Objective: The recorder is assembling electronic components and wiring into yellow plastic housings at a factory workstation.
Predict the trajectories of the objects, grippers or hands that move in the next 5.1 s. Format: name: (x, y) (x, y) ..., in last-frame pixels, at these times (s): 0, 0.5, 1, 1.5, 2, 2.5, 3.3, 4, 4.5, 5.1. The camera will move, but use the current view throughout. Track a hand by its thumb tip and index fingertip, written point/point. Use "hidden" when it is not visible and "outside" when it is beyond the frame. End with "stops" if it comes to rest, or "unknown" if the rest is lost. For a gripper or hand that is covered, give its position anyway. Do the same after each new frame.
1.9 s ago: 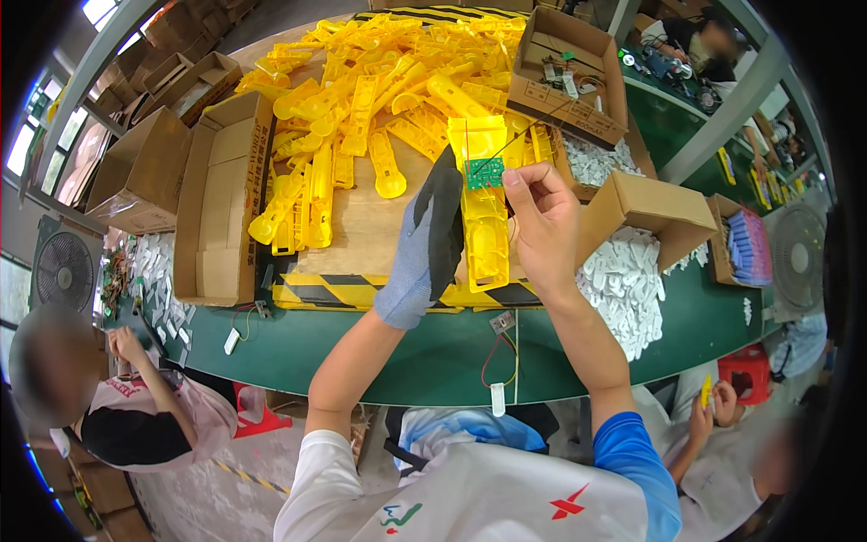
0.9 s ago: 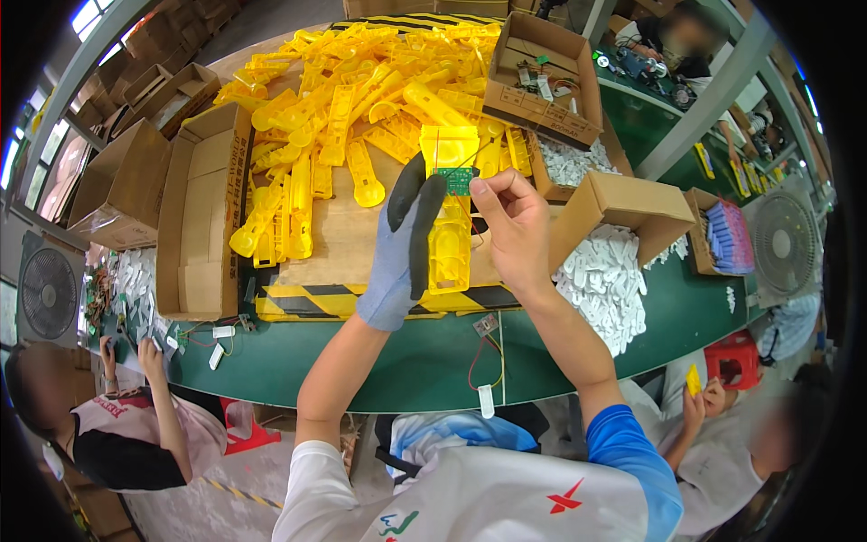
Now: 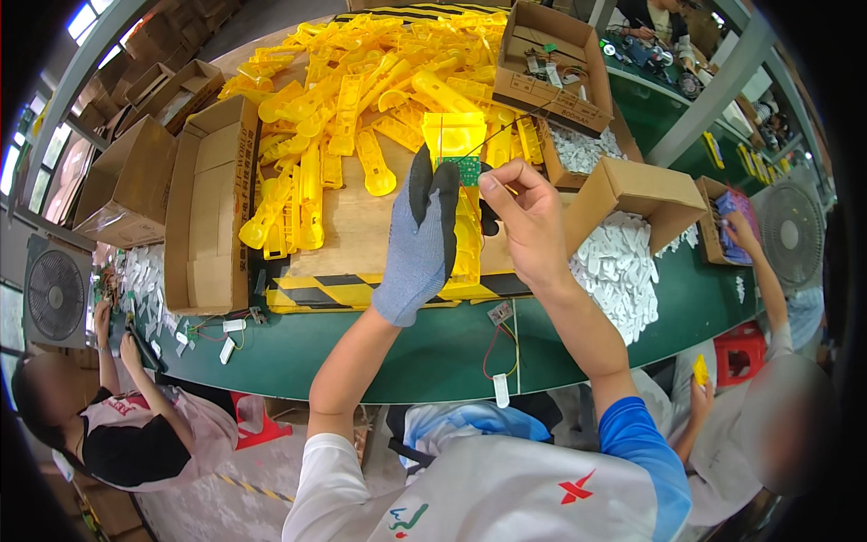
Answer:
yellow plastic housing: (461, 203) (466, 200) (474, 210) (476, 225) (450, 219) (488, 236) (503, 229) (500, 225) (494, 225) (488, 225)
green circuit board with wires: (461, 171) (463, 176) (473, 181) (472, 198) (437, 183) (489, 204) (514, 215) (510, 213) (496, 213) (500, 211)
small white plastic piece: hidden hidden hidden hidden hidden (625, 315) (539, 241) (529, 215) (519, 213) (515, 212)
left hand: (454, 176)/(459, 162) (449, 177)/(457, 165) (457, 184)/(459, 158) (482, 199)/(478, 179) (446, 177)/(460, 179) (493, 200)/(502, 201) (504, 212)/(501, 179) (501, 214)/(493, 170) (498, 216)/(483, 173) (488, 220)/(490, 196)
right hand: (482, 179)/(483, 183) (481, 184)/(486, 189) (489, 199)/(494, 187) (492, 225)/(501, 184) (620, 290)/(620, 275) (613, 301)/(617, 296) (537, 241)/(535, 239) (517, 243)/(529, 193) (506, 245)/(518, 196) (509, 237)/(515, 198)

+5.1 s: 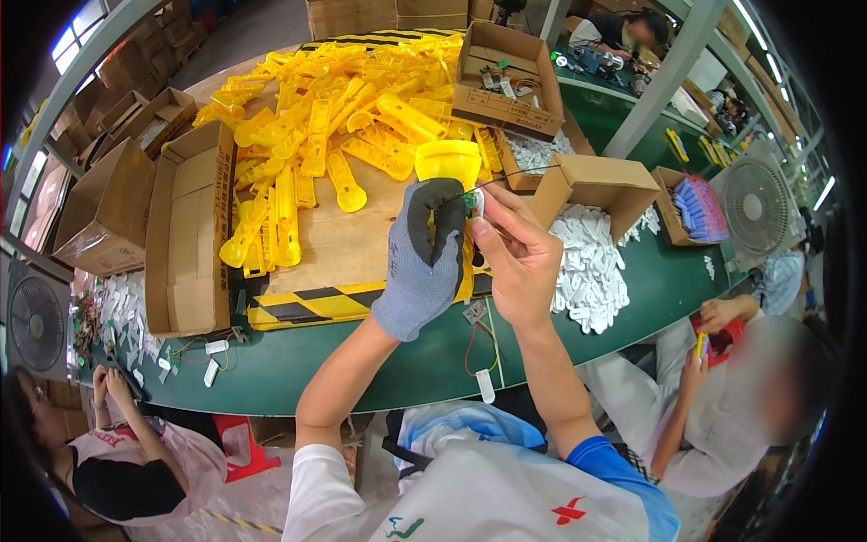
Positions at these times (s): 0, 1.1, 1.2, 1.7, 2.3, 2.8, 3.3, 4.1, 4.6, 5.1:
yellow plastic housing: (455, 217) (483, 216) (484, 217) (487, 208) (521, 226) (655, 283) (653, 278) (678, 357) stops
green circuit board with wires: (465, 203) (467, 211) (471, 213) (433, 183) (474, 207) hidden hidden hidden hidden hidden
small white plastic piece: (478, 203) (479, 209) (482, 212) (454, 187) (488, 207) hidden hidden hidden hidden hidden
circuit board wired to a white light strip: (480, 347) (480, 347) (480, 347) (480, 347) (480, 347) (480, 347) (480, 347) (486, 365) (501, 402) (510, 404)
circuit board wired to a white light strip: (221, 358) (221, 358) (221, 358) (221, 358) (221, 358) (221, 358) (253, 359) (425, 347) stops
circuit board wired to a white light strip: (196, 350) (196, 350) (196, 350) (196, 350) hidden hidden (247, 358) (398, 332) stops
left hand: (455, 213)/(454, 190) (454, 218)/(450, 200) (457, 219)/(454, 200) (442, 188)/(391, 136) (462, 211)/(431, 166) (317, 336)/(312, 314) (274, 383)/(259, 368) (453, 389)/(450, 361) (495, 380)/(502, 365) (478, 356)/(485, 341)
right hand: (475, 226)/(476, 190) (475, 237)/(481, 203) (477, 238)/(482, 204) (466, 269)/(477, 216) (472, 297)/(505, 239) (655, 302)/(666, 291) (634, 295)/(647, 284) (499, 398)/(498, 394) (510, 414)/(513, 409) (519, 414)/(529, 414)

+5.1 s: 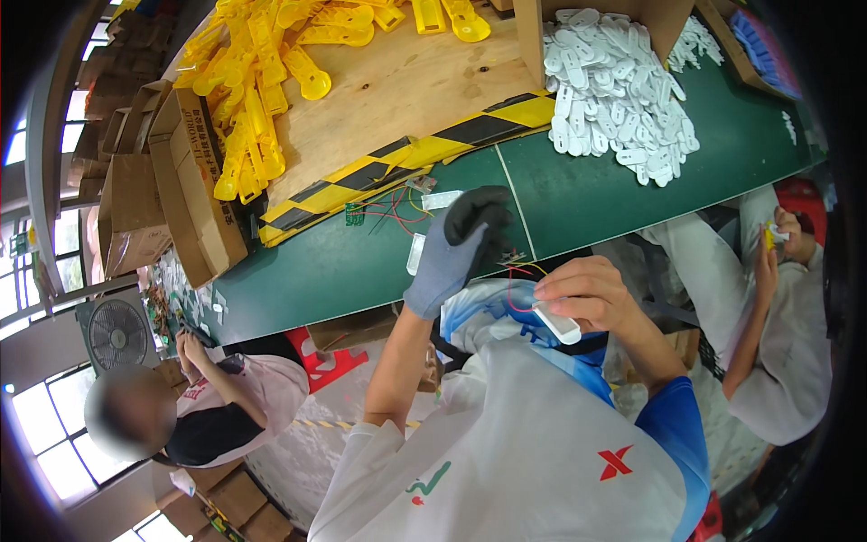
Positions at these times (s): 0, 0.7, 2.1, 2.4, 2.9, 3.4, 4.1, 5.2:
circuit board wired to a white light strip: (531, 289) (529, 256) (454, 242) (455, 239) (463, 239) (463, 240) (472, 298) (493, 224)
yellow plastic housing: (230, 168) (230, 168) (230, 168) (230, 168) (233, 156) (206, 194) (465, 237) (489, 241)
left hand: (490, 222)/(501, 202) (503, 252)/(505, 220) (449, 248)/(435, 225) (451, 251)/(440, 229) (245, 173)/(211, 161) (208, 204)/(152, 193) (407, 196)/(451, 189) (457, 207)/(476, 210)
right hand: (549, 301)/(554, 305) (538, 285)/(561, 274) (473, 229)/(464, 215) (473, 228)/(466, 216) (482, 221)/(475, 211) (485, 232)/(482, 221) (492, 292)/(489, 281) (512, 221)/(509, 211)

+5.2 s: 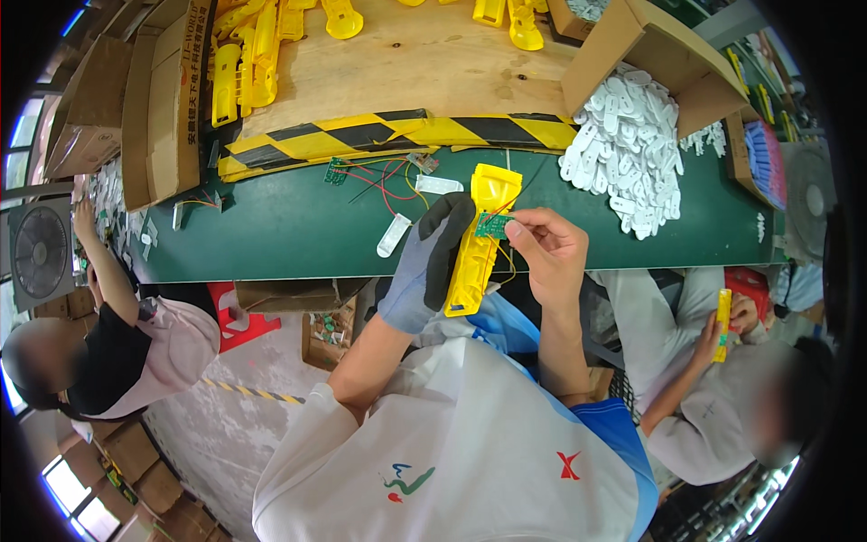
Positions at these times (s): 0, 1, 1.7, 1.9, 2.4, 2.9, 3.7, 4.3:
circuit board wired to a white light strip: (494, 226) (484, 215) (472, 188) (485, 194) (504, 194) (505, 200) (510, 202) (514, 208)
yellow plastic housing: (481, 241) (486, 230) (492, 204) (496, 211) (502, 208) (502, 207) (505, 207) (510, 210)
small white plastic piece: hidden hidden (631, 218) (639, 212) (534, 201) (530, 197) (522, 205) (525, 210)
left hand: (464, 199)/(476, 207) (478, 229)/(462, 197) (475, 188)/(473, 174) (496, 194)/(495, 184) (495, 189)/(502, 191) (504, 202)/(502, 181) (511, 214)/(505, 186) (512, 225)/(513, 199)
right hand: (510, 229)/(509, 219) (500, 215)/(504, 218) (622, 221)/(625, 207) (628, 209)/(629, 199) (535, 203)/(531, 178) (524, 209)/(532, 176) (519, 228)/(524, 186) (527, 231)/(527, 196)

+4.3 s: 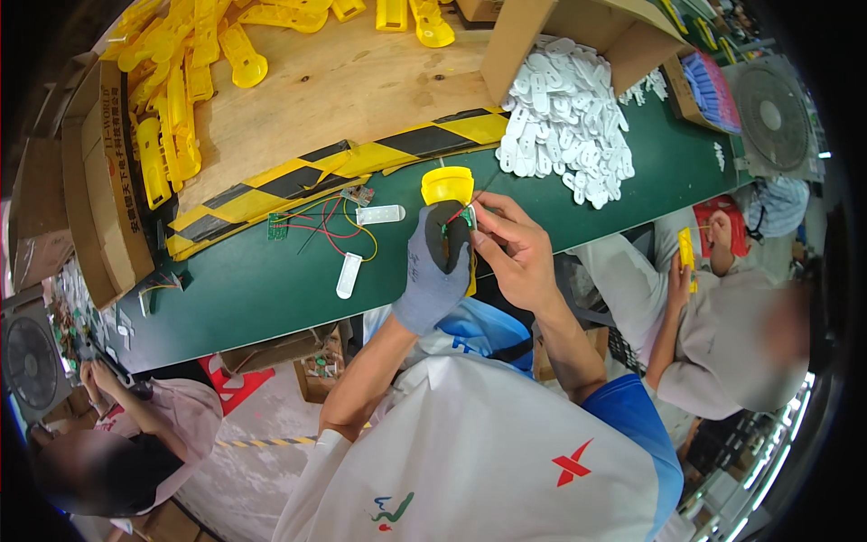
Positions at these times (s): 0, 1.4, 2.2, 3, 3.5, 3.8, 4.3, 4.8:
yellow plastic housing: (687, 257) (687, 257) (687, 257) (687, 257) (687, 257) (687, 257) (687, 257) (698, 226)
circuit board wired to a white light strip: (462, 217) (444, 193) (421, 200) (433, 194) (427, 199) (441, 210) (422, 206) (401, 158)
yellow plastic housing: (455, 228) (447, 215) (429, 226) (434, 216) (431, 220) (440, 227) (427, 230) (411, 185)
small white plastic piece: (473, 217) (462, 196) (441, 200) (450, 196) (444, 201) hidden hidden hidden
small white plastic piece: hidden hidden hidden (518, 158) (499, 174) (480, 224) (638, 214) (645, 146)
left hand: (464, 234)/(459, 208) (443, 197)/(436, 173) (431, 203)/(417, 181) (407, 189)/(435, 183) (399, 194)/(429, 192) (419, 224)/(406, 198) (397, 213)/(416, 195) (407, 180)/(387, 155)
right hand: (480, 236)/(471, 202) (459, 242)/(471, 192) (509, 198)/(517, 179) (522, 167)/(516, 159) (500, 192)/(499, 187) (471, 228)/(475, 222) (629, 224)/(637, 205) (693, 243)/(709, 240)

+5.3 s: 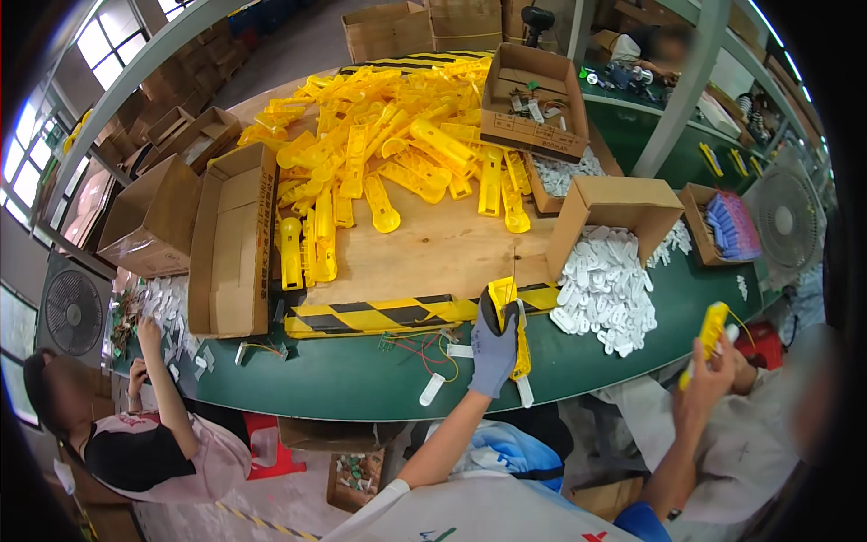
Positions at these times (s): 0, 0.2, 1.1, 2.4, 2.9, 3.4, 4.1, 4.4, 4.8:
yellow plastic housing: (707, 339) (612, 236) hidden hidden hidden hidden hidden hidden hidden
circuit board wired to a white light strip: (509, 312) (501, 310) (507, 328) (553, 352) (597, 338) (688, 290) hidden hidden hidden
yellow plastic housing: (513, 328) (506, 332) (493, 332) (537, 349) (592, 340) (685, 298) (710, 364) stops
small white plastic piece: hidden hidden (518, 325) (562, 350) (606, 337) hidden hidden hidden hidden
small white plastic piece: (643, 236) (634, 201) (521, 334) (576, 358) (614, 369) (574, 357) (508, 337) (508, 337) hidden
circuit board wired to a white light strip: (440, 370) (440, 370) (440, 370) (440, 370) (440, 370) (440, 370) (412, 349) (407, 356) (424, 346)
circuit board wired to a white light strip: (423, 346) (423, 346) (423, 346) (423, 346) (423, 346) (423, 346) (443, 359) (435, 359) (434, 368)
left hand: (512, 313)/(490, 293) (508, 309)/(488, 289) (488, 326)/(505, 322) (536, 357)/(539, 341) (587, 344)/(586, 322) (446, 397)/(431, 369) (384, 354)/(374, 329) (369, 357)/(366, 344) (389, 370)/(388, 339)
right hand: (698, 346)/(717, 331) (605, 239)/(617, 209) (527, 341)/(529, 336) (586, 369)/(584, 356) (594, 385)/(617, 361) (688, 316)/(704, 314) (498, 349)/(500, 318) (447, 364)/(439, 333) (459, 346)/(456, 324)

